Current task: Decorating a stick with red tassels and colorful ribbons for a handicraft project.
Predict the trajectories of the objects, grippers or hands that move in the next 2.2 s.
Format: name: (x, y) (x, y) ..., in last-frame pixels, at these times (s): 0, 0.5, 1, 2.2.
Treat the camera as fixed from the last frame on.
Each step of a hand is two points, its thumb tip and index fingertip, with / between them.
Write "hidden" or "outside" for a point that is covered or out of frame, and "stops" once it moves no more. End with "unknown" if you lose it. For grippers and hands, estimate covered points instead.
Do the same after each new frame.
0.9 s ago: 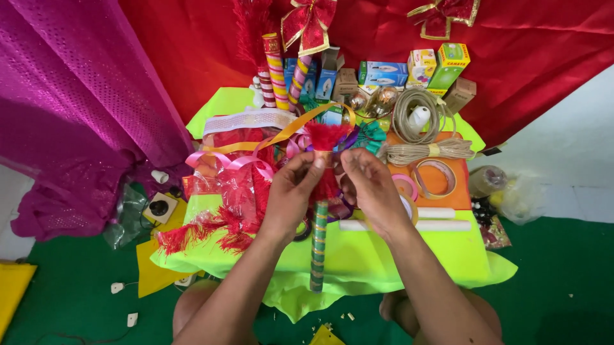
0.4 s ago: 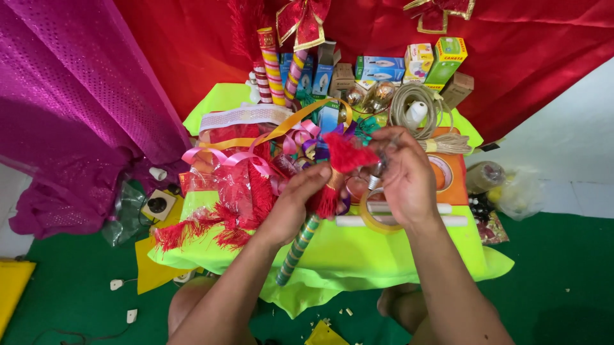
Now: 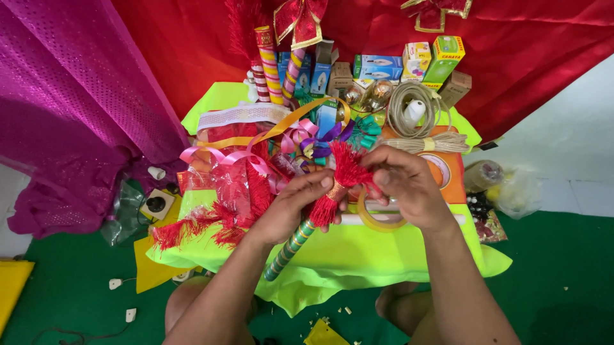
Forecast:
green and gold striped stick with red tassel: (313, 217) (308, 217) (297, 206) (283, 198)
roll of clear yellowish tape: (382, 209) (385, 207) (383, 205) (394, 197)
left hand: (324, 179)/(344, 182) (315, 177)/(332, 176) (304, 160)/(313, 153) (273, 141)/(284, 144)
right hand: (378, 174)/(360, 166) (405, 145)/(382, 127) (386, 149)/(385, 142) (327, 173)/(325, 166)

